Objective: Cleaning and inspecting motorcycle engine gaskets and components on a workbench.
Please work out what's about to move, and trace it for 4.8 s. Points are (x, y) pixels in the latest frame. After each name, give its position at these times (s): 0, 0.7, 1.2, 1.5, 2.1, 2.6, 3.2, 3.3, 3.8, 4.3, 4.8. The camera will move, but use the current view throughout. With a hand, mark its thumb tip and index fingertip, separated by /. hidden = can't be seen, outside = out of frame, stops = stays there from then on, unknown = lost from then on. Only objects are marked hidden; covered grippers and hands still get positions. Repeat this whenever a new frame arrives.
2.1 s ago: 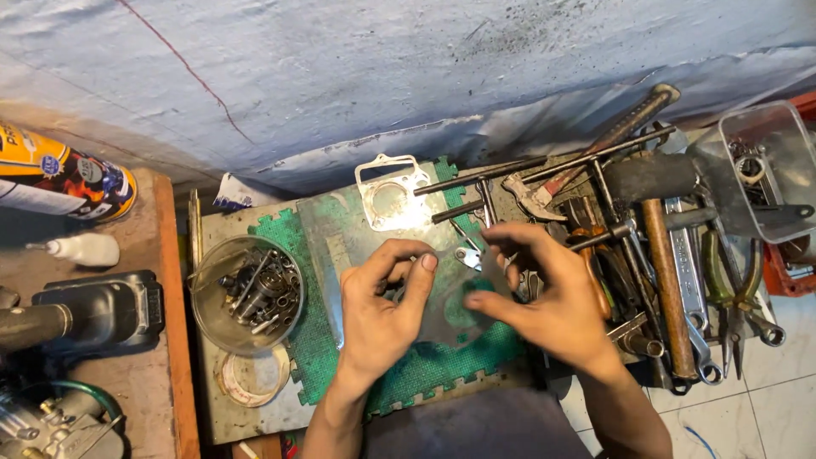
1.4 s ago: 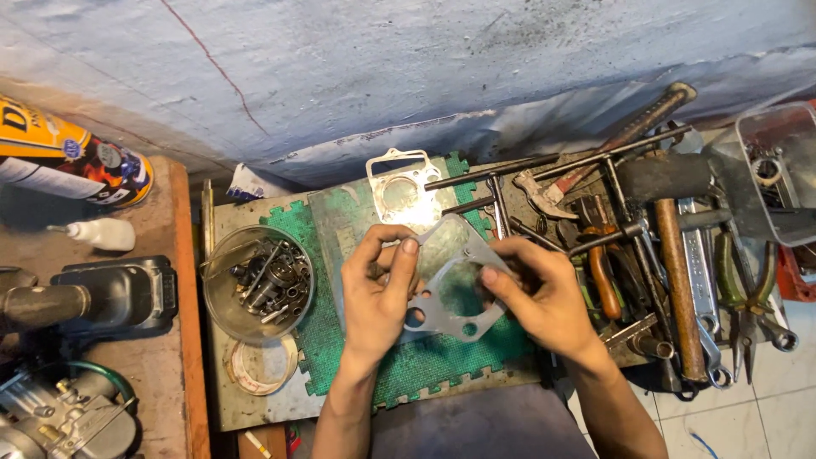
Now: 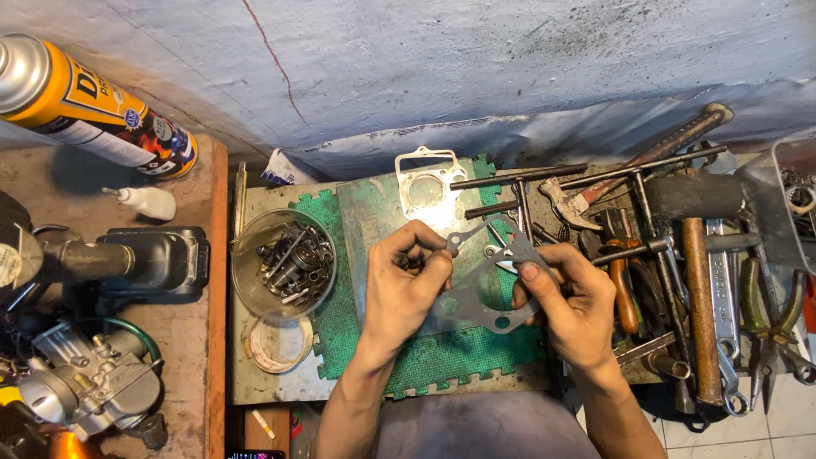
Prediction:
dull grey metal cylinder gasket: (485, 277) (484, 279) (487, 278) (486, 280) (488, 278) (468, 246) (443, 255) (447, 257) (448, 263) (420, 260) (442, 268)
small flat silver scraper knife: (505, 260) (505, 260) (505, 260) (505, 260) (505, 260) (505, 260) hidden hidden hidden (512, 264) (519, 270)
left hand: (445, 256)/(448, 260) (439, 263)/(445, 264) (448, 250)/(451, 246) (450, 265)/(450, 256) (459, 254)/(458, 253) (444, 262)/(412, 208) (335, 256)/(430, 178) (356, 286)/(433, 177) (388, 274)/(455, 194) (361, 268)/(409, 205) (396, 276)/(445, 194)
right hand: (526, 270)/(521, 265) (521, 272)/(513, 265) (528, 267)/(523, 258) (526, 272)/(524, 260) (526, 266)/(524, 256) (535, 267)/(536, 253) (444, 355)/(437, 318) (433, 354)/(425, 311) (452, 306)/(447, 259) (513, 275)/(524, 244) (521, 278)/(517, 251)

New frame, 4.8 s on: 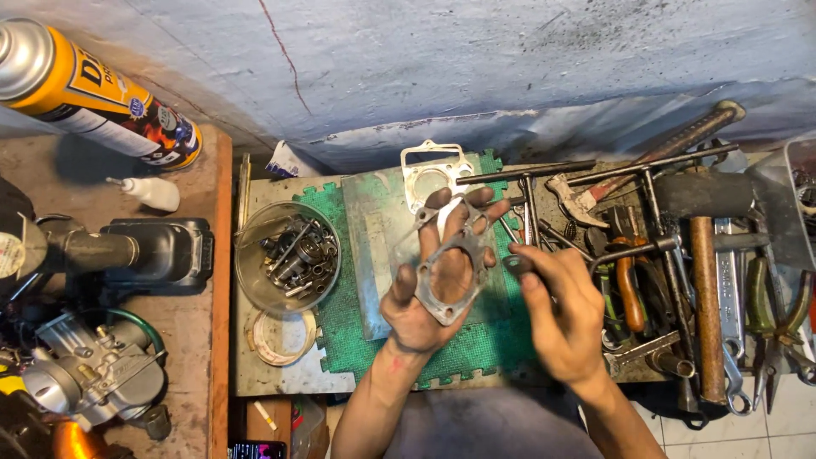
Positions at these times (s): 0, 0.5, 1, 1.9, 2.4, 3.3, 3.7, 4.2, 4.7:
dull grey metal cylinder gasket: (445, 264) (450, 285) (441, 275) (448, 282) (444, 283) (446, 286) (439, 286) (432, 285) (439, 282)
small flat silver scraper knife: (523, 266) (470, 270) (450, 290) (447, 293) (453, 282) (471, 250) (471, 258) (450, 275) (467, 264)
left hand: (398, 271)/(449, 188) (429, 305)/(471, 209) (434, 302)/(463, 205) (409, 297)/(469, 213) (385, 288)/(471, 214) (372, 287)/(465, 212) (375, 309)/(458, 195) (416, 314)/(431, 195) (443, 329)/(412, 203)
right hand: (524, 274)/(521, 247) (478, 276)/(481, 251) (467, 287)/(468, 268) (459, 299)/(460, 278) (460, 294)/(465, 273) (472, 275)/(475, 255) (475, 271)/(481, 252) (464, 280)/(465, 262) (468, 278)/(473, 262)

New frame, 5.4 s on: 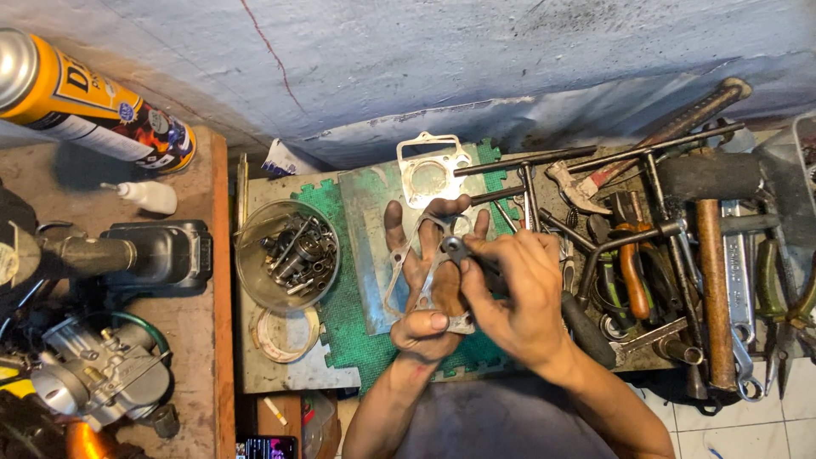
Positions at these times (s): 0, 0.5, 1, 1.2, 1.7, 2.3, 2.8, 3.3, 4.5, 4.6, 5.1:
dull grey metal cylinder gasket: (432, 275) (438, 277) (436, 279) (436, 279) (435, 281) (438, 272) (413, 258) (413, 252) (414, 253) (404, 251) (390, 260)
small flat silver scraper knife: (464, 254) (468, 247) (467, 250) (472, 238) (466, 253) (500, 237) (458, 262) (449, 281) (460, 266) (445, 286) (449, 285)
left hand: (445, 323)/(398, 199) (424, 321)/(450, 185) (440, 327)/(414, 194) (440, 328)/(414, 193) (438, 316)/(417, 190) (387, 312)/(394, 179) (366, 290)/(422, 185) (375, 272)/(429, 181) (387, 283)/(405, 177) (385, 286)/(377, 180) (394, 309)/(337, 211)
right hand: (465, 270)/(469, 256) (474, 259)/(476, 244) (472, 260)/(475, 246) (475, 254)/(479, 241) (470, 257)/(473, 245) (486, 241)/(498, 216) (460, 268)/(461, 246) (463, 277)/(458, 259) (462, 273)/(464, 261) (453, 286)/(454, 271) (453, 289)/(455, 275)

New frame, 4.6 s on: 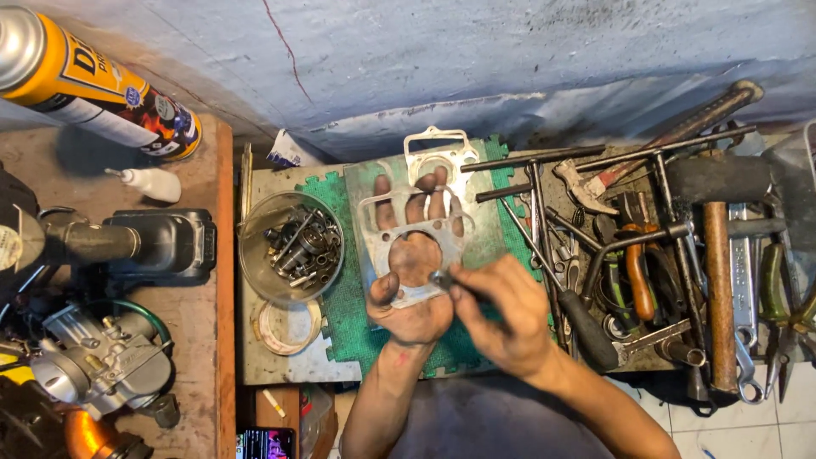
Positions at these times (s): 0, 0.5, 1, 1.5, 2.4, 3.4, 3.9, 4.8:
dull grey metal cylinder gasket: (412, 246) (398, 255) (402, 248) (408, 248) (440, 240) (517, 213) (458, 289) (467, 293)
small flat silver scraper knife: (451, 283) (455, 282) (451, 297) (460, 289) (502, 286) (567, 265) (531, 304) hidden
left hand: (393, 281)/(386, 173) (401, 305)/(345, 204) (408, 298)/(350, 193) (422, 301)/(362, 205) (400, 273)/(387, 173) (462, 261)/(456, 252) (398, 234)/(458, 242) (442, 271)/(448, 271)
right hand: (459, 283)/(461, 268) (459, 287)/(462, 272) (460, 296)/(463, 284) (465, 291)/(466, 279) (485, 290)/(488, 272) (529, 264)/(528, 256) (524, 281)/(523, 259) (534, 272)/(525, 261)

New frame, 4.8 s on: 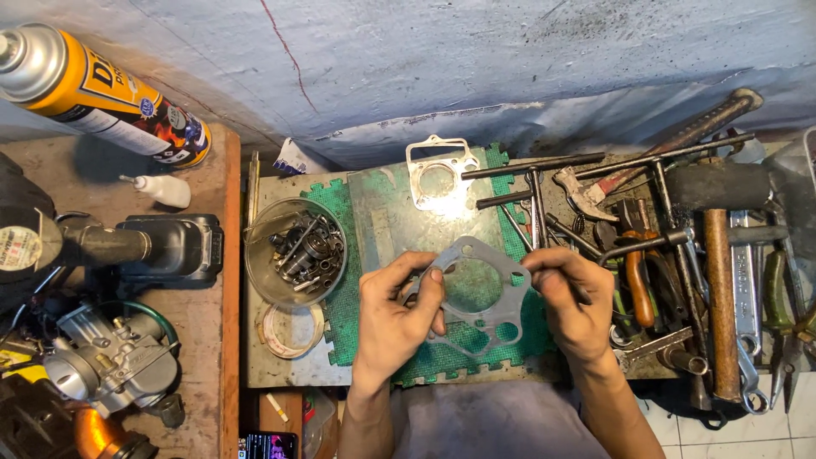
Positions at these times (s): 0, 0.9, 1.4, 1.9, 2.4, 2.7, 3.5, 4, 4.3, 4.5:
dull grey metal cylinder gasket: (468, 296) (457, 290) (445, 281) (429, 260) (428, 262) (429, 266) (426, 252) (427, 252) (433, 256) (431, 257)
small flat silver scraper knife: hidden (522, 304) (495, 275) (462, 261) (454, 258) (457, 262) (483, 259) (498, 246) stops
left hand: (443, 273)/(449, 274) (466, 260)/(442, 252) (436, 248)/(432, 234) (445, 274)/(422, 236) (446, 280)/(428, 238) (448, 284)/(431, 240) (430, 294)/(452, 255) (438, 284)/(409, 243) (420, 282)/(415, 248) (426, 283)/(403, 250)
right hand: (535, 276)/(527, 266) (499, 282)/(502, 279) (491, 277)/(495, 253) (460, 272)/(462, 249) (453, 268)/(451, 244) (457, 270)/(456, 249) (492, 257)/(488, 262) (492, 259)/(499, 232) (500, 259)/(509, 234) (499, 261)/(509, 237)

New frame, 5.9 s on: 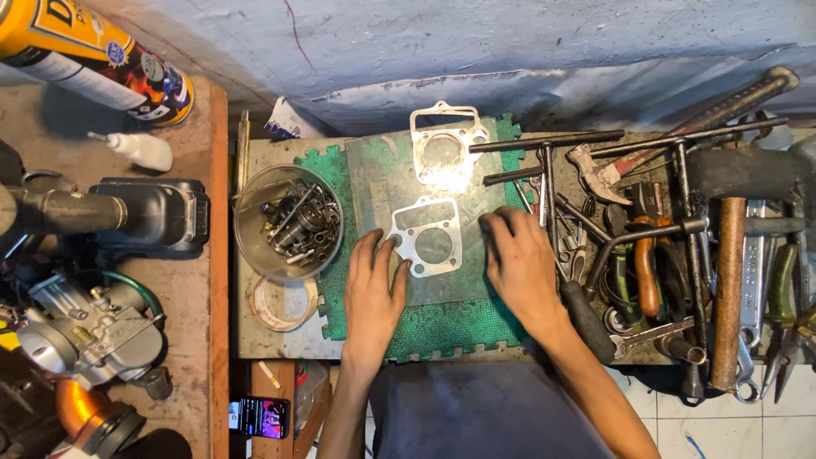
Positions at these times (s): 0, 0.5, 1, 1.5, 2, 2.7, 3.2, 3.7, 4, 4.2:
dull grey metal cylinder gasket: (427, 236) (434, 236) (435, 241) (438, 241) (440, 254) (443, 281) (442, 268) (457, 253) (500, 278) (508, 280)
left hand: (406, 264)/(392, 240) (417, 262)/(389, 230) (420, 253)/(396, 238) (414, 240)/(395, 223) (433, 257)/(412, 223) (407, 263)/(409, 248) (404, 262)/(405, 241) (427, 250)/(425, 233) (460, 278)/(460, 255) (464, 287)/(468, 275)
right hand: (487, 244)/(484, 219) (452, 262)/(463, 225) (458, 258)/(469, 234) (460, 258)/(472, 234) (456, 251)/(453, 199) (448, 330)/(439, 294) (469, 315)/(450, 291) (466, 305)/(458, 289) (522, 288)/(519, 268) (524, 299)/(519, 288)

